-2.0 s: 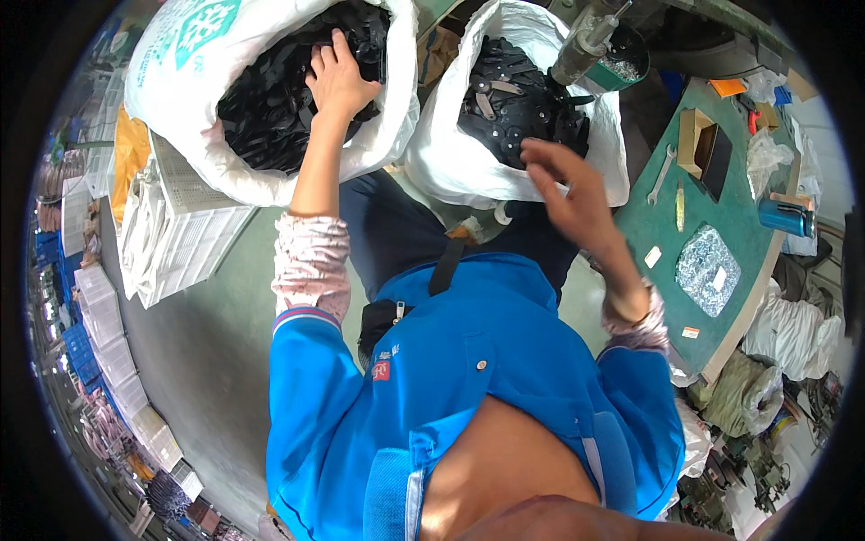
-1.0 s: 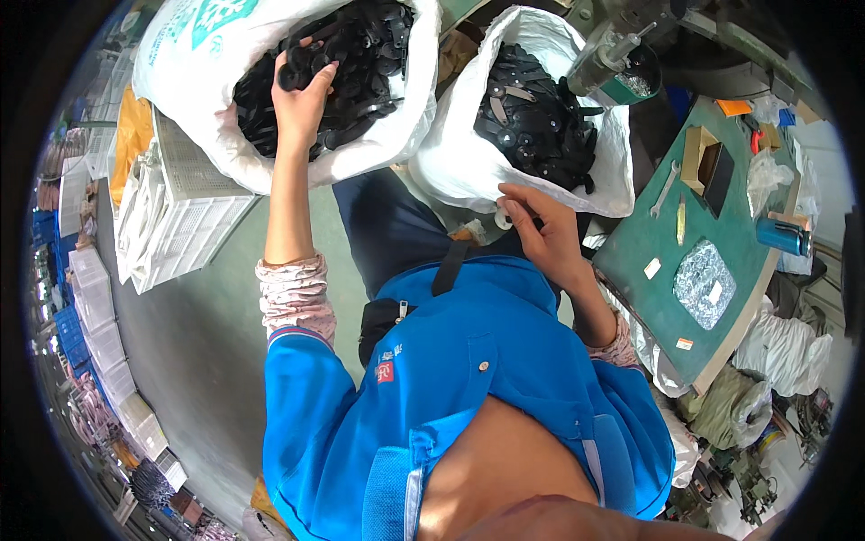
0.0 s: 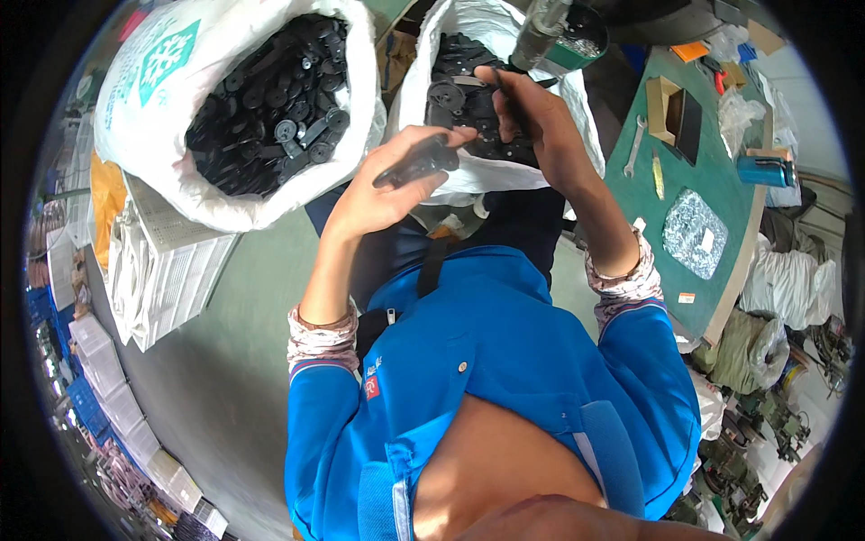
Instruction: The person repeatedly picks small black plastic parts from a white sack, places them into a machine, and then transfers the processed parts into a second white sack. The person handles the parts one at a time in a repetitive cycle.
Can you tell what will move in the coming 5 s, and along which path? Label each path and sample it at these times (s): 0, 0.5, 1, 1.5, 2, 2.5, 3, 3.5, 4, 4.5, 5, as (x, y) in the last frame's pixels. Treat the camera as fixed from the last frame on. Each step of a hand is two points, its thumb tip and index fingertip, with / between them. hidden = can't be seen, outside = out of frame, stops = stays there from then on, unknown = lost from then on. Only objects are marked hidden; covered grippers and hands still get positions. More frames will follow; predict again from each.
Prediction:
bunch of black plastic parts: (420, 160) (444, 113) (447, 101) (475, 105) (465, 120) (452, 95) (470, 128) hidden hidden hidden hidden
black plastic part: (503, 92) (571, 36) (569, 31) hidden hidden hidden hidden hidden hidden hidden hidden
black plastic part: hidden hidden hidden (573, 71) (562, 44) (559, 26) hidden hidden hidden hidden hidden
black plastic part: hidden hidden hidden hidden hidden hidden hidden (549, 61) (552, 20) hidden hidden
black plastic part: hidden hidden hidden hidden hidden hidden hidden (484, 153) (472, 157) (492, 162) (496, 166)
left hand: (437, 180)/(453, 139) (479, 132)/(476, 95) (476, 107)/(472, 73) (500, 115)/(503, 103) (484, 116)/(491, 93) (468, 95)/(461, 74) (482, 94)/(494, 82) (493, 102)/(518, 109) (477, 109)/(500, 106) (478, 110)/(479, 91) (342, 38)/(278, 44)
right hand: (519, 83)/(483, 74) (601, 27)/(582, 16) (574, 12)/(556, 5) (570, 71)/(555, 50) (586, 16)/outside (557, 29)/(540, 23) (545, 134)/(534, 114) (573, 48)/(560, 15) outside (489, 175)/(489, 163) (500, 191)/(500, 184)

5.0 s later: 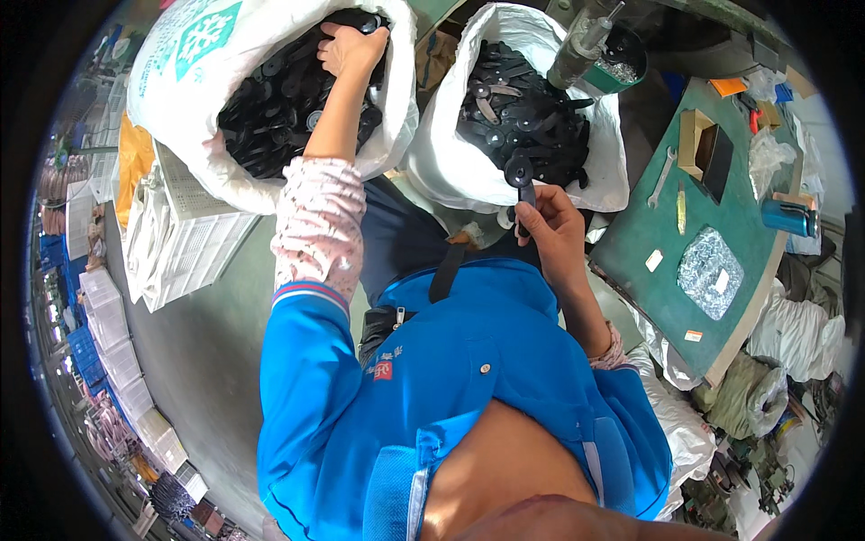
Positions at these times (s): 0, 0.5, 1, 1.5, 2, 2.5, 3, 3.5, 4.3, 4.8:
black plastic part: (522, 181) (535, 181) (530, 176) (508, 168) (503, 163) (589, 118) (629, 53) hidden hidden hidden
bunch of black plastic parts: (351, 24) (341, 36) (306, 67) (289, 112) (438, 119) (492, 103) (477, 100) (478, 97) (491, 142) (483, 117)
black plastic part: hidden hidden hidden hidden hidden hidden hidden (551, 120) (587, 81) (592, 43)
left hand: (384, 34)/(320, 32) (366, 49)/(328, 19) (332, 76)/(296, 57) (313, 106)/(292, 94) (462, 148)/(462, 109) (519, 137)/(505, 75) (509, 129)/(487, 83) (510, 126)/(488, 95) (518, 141)/(506, 105) (504, 124)/(497, 94)
right hand: (522, 207)/(523, 200) (534, 205)/(534, 199) (530, 199)/(533, 188) (517, 172)/(506, 159) (514, 132)/(473, 109) (599, 119)/(586, 94) outside (566, 120)/(563, 88) (611, 87)/(606, 60) (614, 9)/outside

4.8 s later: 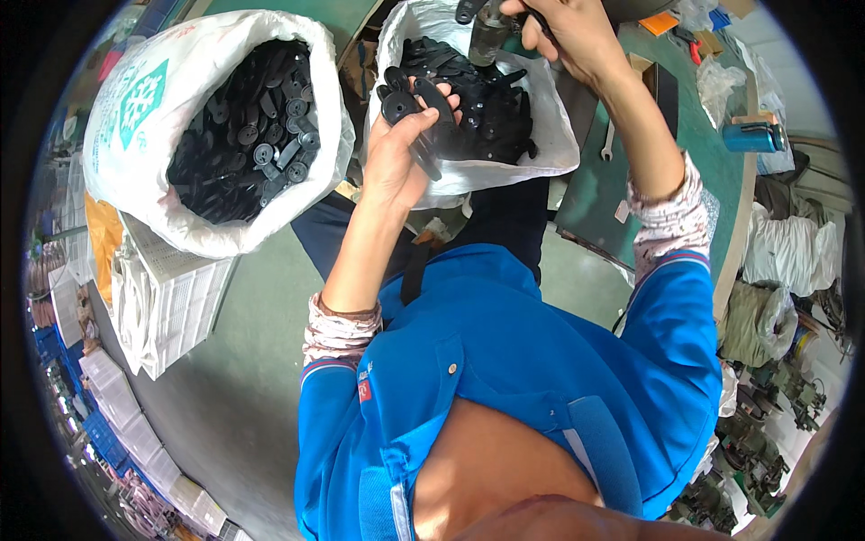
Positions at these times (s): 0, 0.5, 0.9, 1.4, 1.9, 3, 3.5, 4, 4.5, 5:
bunch of black plastic parts: (415, 111) (439, 124) (458, 142) (448, 135) (465, 124) hidden hidden hidden hidden hidden
black plastic part: hidden hidden (479, 101) (546, 17) hidden hidden hidden hidden hidden hidden
black plastic part: hidden hidden hidden hidden (487, 95) (523, 16) hidden hidden hidden hidden
black plastic part: hidden hidden hidden hidden hidden (421, 135) (431, 145) (445, 166) (446, 169) (455, 168)
left hand: (435, 113)/(425, 86) (449, 117)/(448, 98) (476, 136)/(491, 121) (459, 122)/(469, 102) (476, 128)/(493, 112) (445, 115)/(461, 103) (435, 117)/(454, 102) (349, 137)/(334, 112) (304, 161)/(317, 109) (303, 158)/(308, 123)
right hand: outside (490, 147)/(468, 128) (501, 101)/(476, 76) outside (497, 93)/(487, 83) outside (454, 174)/(476, 112) (448, 191)/(444, 160) (450, 195)/(447, 178) (457, 192)/(455, 175)

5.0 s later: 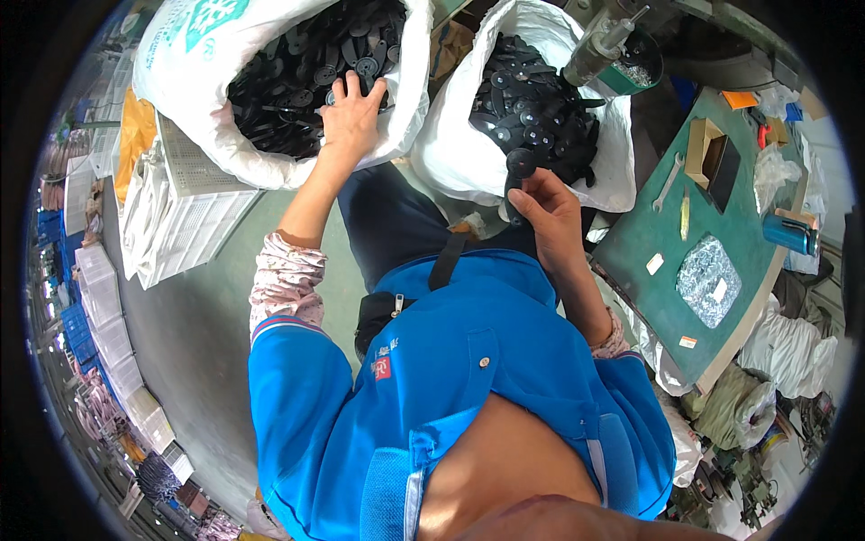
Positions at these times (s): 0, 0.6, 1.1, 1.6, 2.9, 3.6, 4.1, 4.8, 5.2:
black plastic part: (518, 173) (521, 175) (513, 178) (516, 180) (512, 162) (639, 52) (629, 55) hidden hidden
bunch of black plastic parts: hidden (340, 86) (329, 83) (320, 68) (355, 111) (478, 141) (477, 150) (468, 111) (485, 120)
black plastic part: hidden hidden hidden hidden hidden hidden hidden (548, 174) (567, 141)
left hand: (363, 117)/(378, 84) (350, 106)/(357, 72) (349, 102)/(348, 70) (341, 79)/(337, 53) (350, 77)/(353, 60) (493, 109)/(506, 84) (508, 132)/(520, 98) (484, 80)/(475, 59) (504, 88)/(498, 64)
right hand: (513, 197)/(515, 180) (517, 200)/(518, 181) (509, 203)/(508, 182) (511, 203)/(511, 182) (518, 177)/(500, 137) (663, 39)/(657, 17) (631, 31)/(618, 19) (568, 146)/(545, 131) (566, 133)/(558, 111)

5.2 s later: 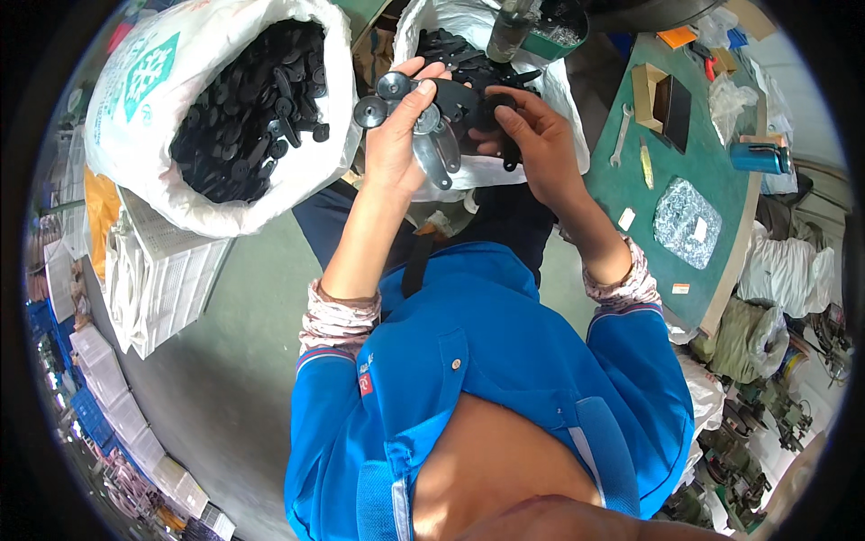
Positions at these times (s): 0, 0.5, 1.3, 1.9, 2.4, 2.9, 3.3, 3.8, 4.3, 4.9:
bunch of black plastic parts: (416, 119) (430, 130) (462, 150) (453, 202) (466, 140) (439, 111) hidden hidden hidden hidden
black plastic part: (503, 119) (537, 33) hidden hidden hidden hidden hidden hidden hidden hidden
black plastic part: hidden hidden (526, 68) (500, 106) (571, 17) hidden hidden hidden hidden hidden
black plastic part: hidden hidden hidden hidden hidden (451, 134) (485, 117) (501, 93) (564, 9) (542, 4)
left hand: (426, 83)/(418, 61) (442, 96)/(446, 80) (491, 134)/(505, 115) (474, 161)/(523, 172) (461, 112)/(473, 86) (420, 79)/(423, 60) (407, 75)/(445, 81) (482, 107)/(485, 80) (450, 125)/(458, 102) (309, 127)/(302, 62)
right hand: (500, 111)/(489, 92) (551, 27)/(539, 4) (534, 65)/(512, 62) (519, 77)/(491, 72) outside (479, 120)/(475, 115) (506, 152)/(497, 140) (521, 92)/(514, 70) outside (577, 12)/outside

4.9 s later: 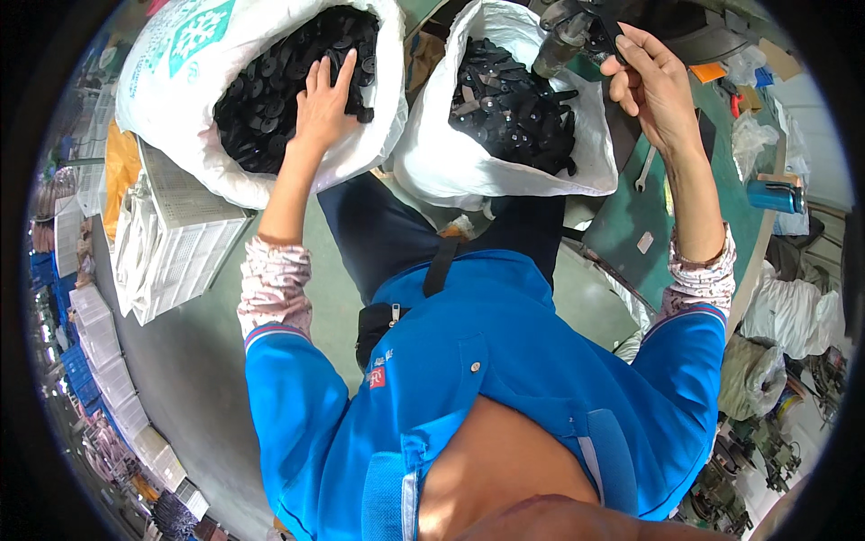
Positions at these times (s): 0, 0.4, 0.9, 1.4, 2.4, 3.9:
bunch of black plastic parts: hidden hidden hidden hidden (365, 66) (286, 83)
left hand: (350, 115)/(354, 50) (347, 100)/(384, 34) (345, 93)/(386, 42) (365, 68)/(388, 32) (372, 83)/(386, 43) (281, 79)/(264, 77)
right hand: (626, 42)/(612, 26) (592, 71)/(593, 40) (503, 194)/(499, 168) (496, 200)/(490, 181) (490, 201)/(484, 185) (488, 203)/(482, 187)

